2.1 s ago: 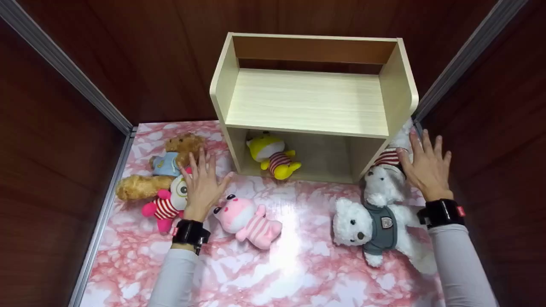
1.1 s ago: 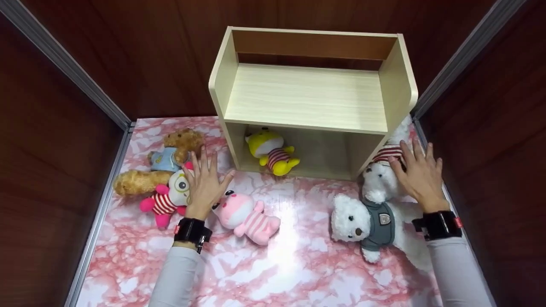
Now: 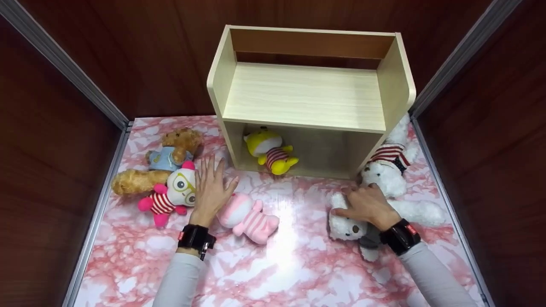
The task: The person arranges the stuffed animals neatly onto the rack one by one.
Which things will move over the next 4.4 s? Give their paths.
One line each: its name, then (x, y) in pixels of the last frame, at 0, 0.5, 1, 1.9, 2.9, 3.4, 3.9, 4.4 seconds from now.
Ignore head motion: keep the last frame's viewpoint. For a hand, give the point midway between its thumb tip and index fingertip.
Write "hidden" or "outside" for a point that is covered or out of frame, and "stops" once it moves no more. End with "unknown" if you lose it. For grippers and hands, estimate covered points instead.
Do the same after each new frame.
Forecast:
white teddy bear in green shirt: (369, 232) (368, 228) (338, 209) (309, 179) (299, 178) (307, 177) (328, 158) (325, 144)
left hand: (235, 167) (241, 168) (253, 169) (301, 183) (288, 178) (295, 179) (287, 179) (285, 181)
right hand: (345, 202) (347, 201) (342, 171) (348, 145) (318, 177) (316, 176) (339, 160) (342, 139)

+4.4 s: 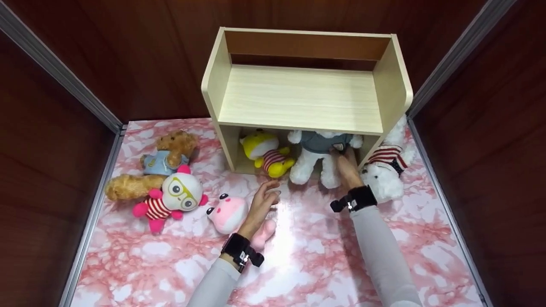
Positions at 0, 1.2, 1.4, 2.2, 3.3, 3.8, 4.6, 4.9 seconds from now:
yellow frog plush: (267, 153) (267, 153) (267, 153) (267, 153) (267, 153) (267, 153) (267, 167) (276, 179)
left hand: (282, 184) (282, 187) (282, 187) (282, 187) (279, 184) (258, 181) (254, 181) (252, 181)
right hand: (339, 141) (339, 137) (341, 139) (340, 144) (316, 163) (279, 158) (285, 173) (294, 184)

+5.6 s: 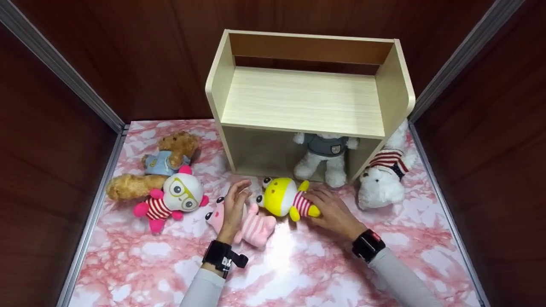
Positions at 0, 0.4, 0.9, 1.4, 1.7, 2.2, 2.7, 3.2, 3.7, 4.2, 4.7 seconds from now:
white teddy bear in striped sweater: (388, 164) (388, 164) (388, 164) (388, 164) (388, 164) (386, 162) (396, 165) (436, 161) (412, 157) (384, 166) (320, 170)
left hand: (252, 184) (253, 184) (253, 184) (253, 183) (253, 183) (255, 183) (259, 183) (264, 181) (277, 173) (295, 164) (306, 153)
right hand: (309, 204) (311, 207) (342, 193) (408, 159) (417, 149) (409, 154) (414, 162) (459, 158) (441, 148) (401, 158) (345, 159)

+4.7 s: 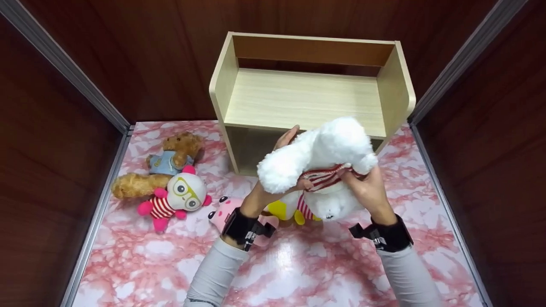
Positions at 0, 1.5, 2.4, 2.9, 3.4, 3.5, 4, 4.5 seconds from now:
white teddy bear in striped sweater: (322, 169) (285, 150) (280, 148) (295, 148) (306, 158) (308, 164) (304, 184) (301, 189)
left hand: (308, 152) (270, 145) (272, 166) (289, 169) unknown
right hand: (346, 159) (357, 152) (343, 149) (359, 135) (372, 130) (371, 131) (348, 138) (330, 142)

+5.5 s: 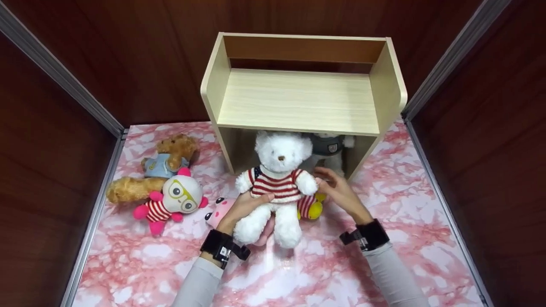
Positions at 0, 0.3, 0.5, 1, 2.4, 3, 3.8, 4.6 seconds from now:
yellow frog plush: (307, 206) (307, 206) (307, 206) (307, 206) (307, 206) (282, 192) (278, 200) (281, 202)
white teddy bear in striped sweater: (276, 184) (273, 171) (274, 165) (274, 153) (278, 144) (281, 144) stops
left hand: (277, 189) (275, 175) (276, 168) (274, 157) (268, 170) (287, 198) (279, 203) (277, 204)
right hand: (320, 171) (310, 167) (299, 165) (284, 153) (291, 140) (296, 147) (297, 151) (294, 173)

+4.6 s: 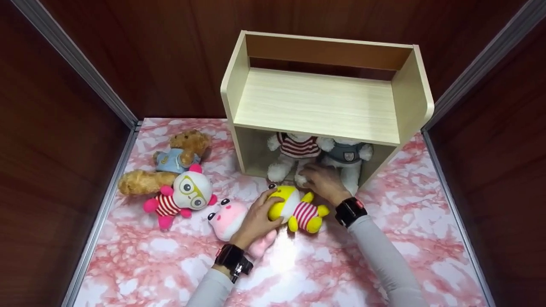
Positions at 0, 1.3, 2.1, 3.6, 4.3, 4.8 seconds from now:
left hand: (287, 207) (286, 208) (274, 192) (185, 148) (180, 158) (177, 159)
right hand: (305, 177) (312, 178) (318, 176) (333, 186) stops

